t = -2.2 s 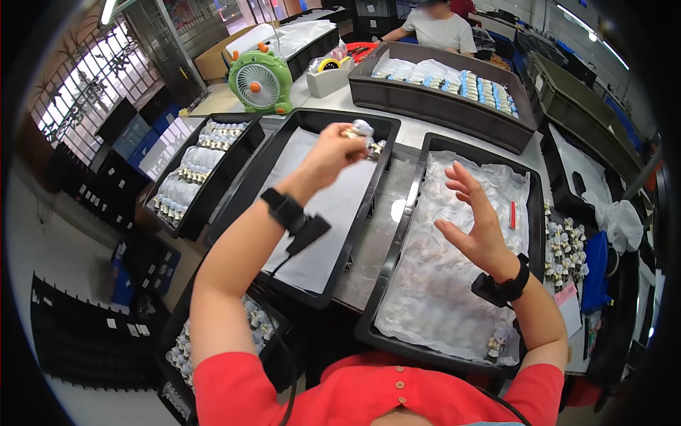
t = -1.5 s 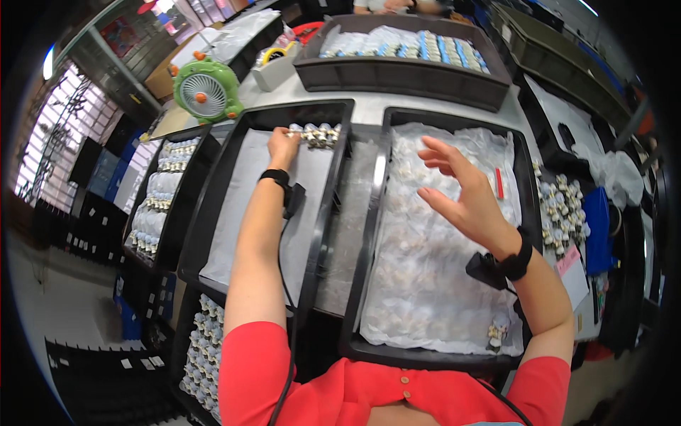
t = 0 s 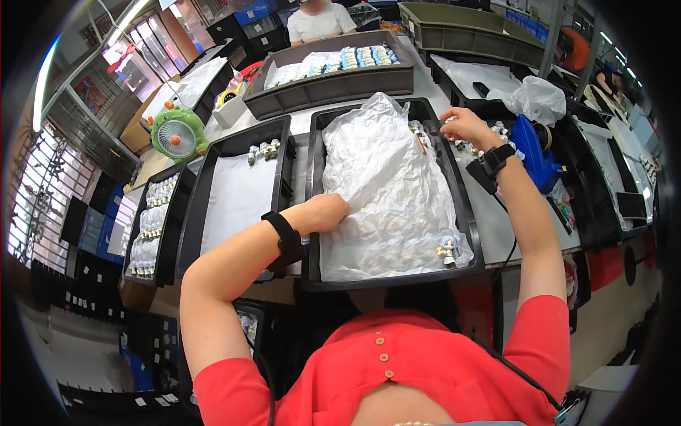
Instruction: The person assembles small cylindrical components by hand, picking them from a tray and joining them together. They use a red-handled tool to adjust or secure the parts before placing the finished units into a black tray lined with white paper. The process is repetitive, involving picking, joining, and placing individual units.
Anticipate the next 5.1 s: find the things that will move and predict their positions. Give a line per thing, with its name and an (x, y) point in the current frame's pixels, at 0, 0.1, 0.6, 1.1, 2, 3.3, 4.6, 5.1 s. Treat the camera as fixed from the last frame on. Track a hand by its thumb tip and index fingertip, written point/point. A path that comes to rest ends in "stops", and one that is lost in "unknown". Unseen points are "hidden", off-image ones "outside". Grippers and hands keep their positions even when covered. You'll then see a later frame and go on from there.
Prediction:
crumpled white tissue sheet: (388, 194) (386, 195) (382, 196) (384, 199) (378, 190) (408, 102) (558, 116) (556, 116)
small red tool: (421, 144) (421, 144) hidden hidden (451, 120) hidden hidden hidden
white-haired figurine: (447, 252) (447, 252) (447, 252) (447, 252) (447, 252) hidden (400, 168) (355, 135)
left hand: (333, 226)/(336, 219) (329, 224)/(331, 220) (345, 207)/(347, 185) (338, 188)/(337, 185) (327, 170)/(324, 167) (394, 208)/(405, 190) (389, 183)/(401, 163) (361, 150)/(364, 146)
right hand: (444, 129)/(440, 121) (432, 131)/(428, 123) (415, 153)/(414, 148) (419, 164)/(416, 156) (455, 113)/(462, 107) (424, 121)/(419, 119) (524, 106)/(519, 89) (357, 132)/(338, 118)

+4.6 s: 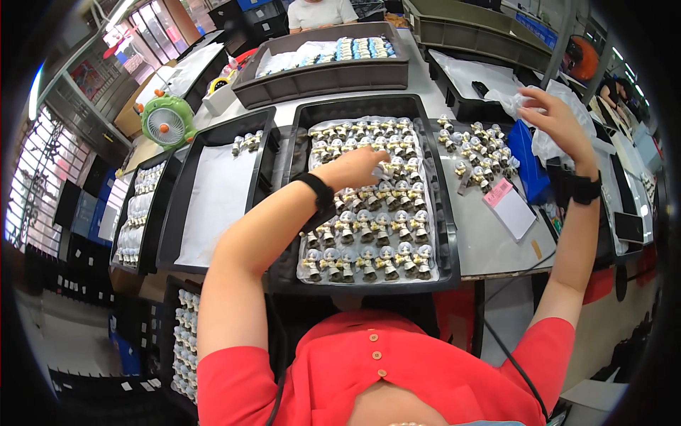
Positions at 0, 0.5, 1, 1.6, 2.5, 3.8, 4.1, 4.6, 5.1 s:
white-haired figurine: (383, 167) (330, 133) (288, 150) (291, 154) (278, 151) (228, 130) (225, 143) (237, 143) (236, 145)
left hand: (373, 181)/(387, 160) (340, 147)/(345, 143) (295, 149)/(308, 138) (293, 153)/(301, 144) (283, 150)/(296, 134) (237, 128)/(237, 126) (232, 143)/(225, 141) (241, 143)/(235, 140) (247, 149)/(243, 133)
right hand: (524, 111)/(521, 92) (333, 129)/(315, 114) (307, 166)/(303, 131) (315, 155)/(309, 145) (311, 183)/(319, 159) (317, 147)/(318, 129) (336, 133)/(337, 120) (327, 150)/(326, 141) (327, 168)/(324, 162)

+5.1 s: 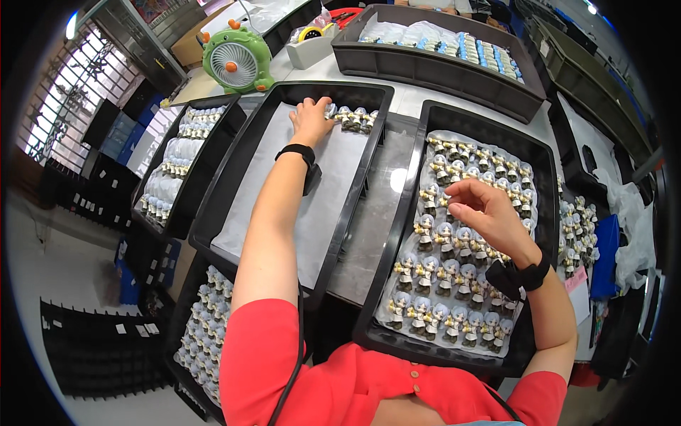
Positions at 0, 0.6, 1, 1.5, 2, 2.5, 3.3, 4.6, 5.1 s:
white-haired figurine: (445, 239) (445, 239) (445, 239) (442, 235) (454, 200) (444, 196) (441, 191) stops
left hand: (330, 122)/(329, 101) (322, 123)/(322, 111) (312, 119)/(304, 114) (338, 94)/(335, 85) (438, 183)/(440, 152) (446, 199)/(440, 166) (427, 175)/(433, 164) stops
right hand: (455, 207)/(450, 194) (450, 213)/(447, 201) (451, 214)/(447, 199) (446, 241)/(443, 217) (450, 212)/(459, 160) (440, 219)/(452, 158) (444, 224)/(455, 146) (439, 224)/(437, 166) (434, 219)/(439, 166)

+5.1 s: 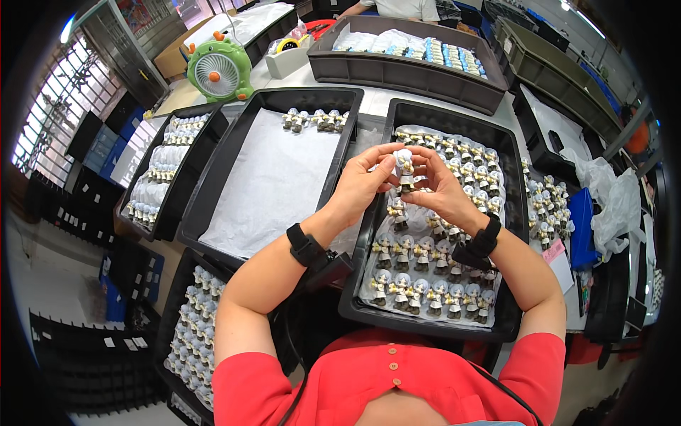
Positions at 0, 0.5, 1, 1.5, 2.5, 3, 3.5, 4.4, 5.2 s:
white-haired figurine: (404, 169) (403, 169) (410, 164) (407, 168) (405, 165) (342, 117) (277, 117) hidden (287, 115)
white-haired figurine: (398, 214) (398, 214) (398, 214) (398, 214) (398, 214) (398, 214) (398, 214) (400, 210) (415, 161)
left hand: (395, 157)/(402, 147) (407, 171)/(403, 148) (397, 165)/(407, 146) (396, 156)/(420, 151) (384, 147)/(413, 146) (339, 109)/(345, 107) (278, 117)/(271, 112) (331, 96)/(328, 89) (418, 176)/(411, 143)
right hand: (405, 199)/(406, 151) (405, 199)/(407, 151) (411, 192)/(420, 142) (406, 201)/(418, 143) (410, 194)/(417, 152) (419, 186)/(421, 158) (423, 188)/(423, 171) (406, 226)/(403, 199) (416, 189)/(423, 145)

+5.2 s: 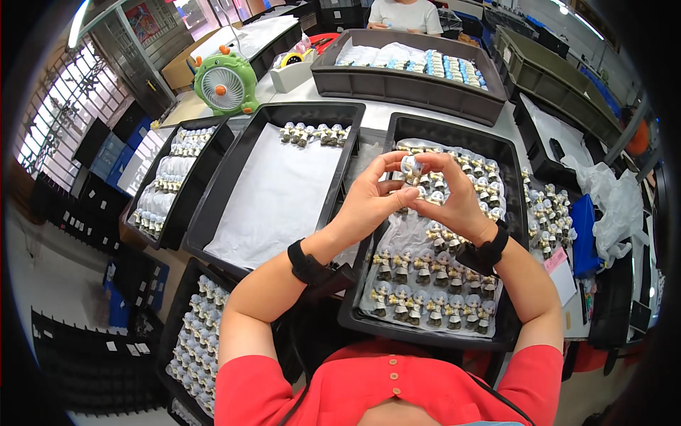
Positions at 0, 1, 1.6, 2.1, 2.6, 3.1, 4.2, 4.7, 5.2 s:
white-haired figurine: (412, 174) (409, 181) (406, 191) (407, 186) (409, 183) (403, 177) (275, 122) (277, 132) (276, 132)
left hand: (415, 188)/(409, 156) (405, 181)/(402, 155) (407, 183)/(426, 174) (401, 176)/(426, 172) (391, 165)/(421, 170) (384, 165)/(402, 151) (275, 123)/(270, 116) (276, 133)/(275, 129) (325, 112)/(326, 103)
right hand: (414, 201)/(420, 158) (410, 207)/(417, 156) (404, 218)/(417, 158) (403, 221)/(422, 147) (408, 220)/(421, 148) (408, 210)/(424, 186) (418, 200)/(417, 186) (418, 208)/(416, 193) (435, 234)/(440, 217)

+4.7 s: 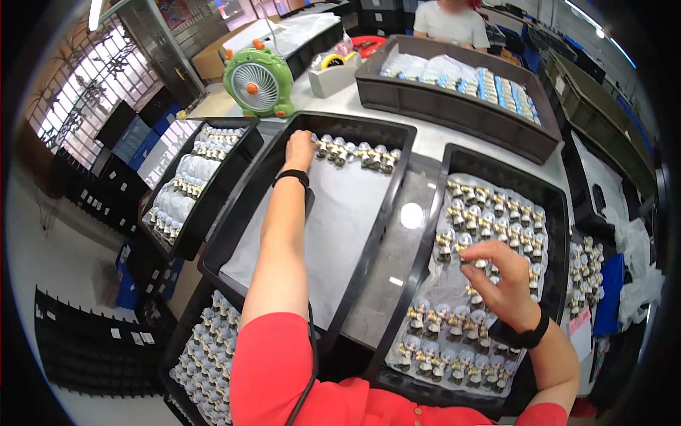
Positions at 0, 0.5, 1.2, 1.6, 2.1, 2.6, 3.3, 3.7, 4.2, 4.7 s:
white-haired figurine: (473, 293) (476, 280) (473, 245) (464, 246) (467, 248) (468, 249) (461, 258) (465, 260) (462, 259) (464, 252)
left hand: (311, 143)/(309, 138) (372, 136)/(374, 124) (464, 258)/(467, 218) (457, 243)/(457, 209) (453, 237)/(455, 210) (451, 236)/(455, 217) (469, 267)/(473, 233) (457, 241)/(478, 238) (454, 235)/(476, 236) (442, 224)/(474, 228)
right hand: (467, 270)/(469, 256) (474, 287)/(482, 270) (468, 259)/(476, 223) (457, 280)/(473, 211) (456, 275)/(471, 215) (456, 277)/(474, 221) (454, 275)/(468, 239) (449, 286)/(475, 229) (453, 291)/(471, 228) (457, 286)/(469, 219)

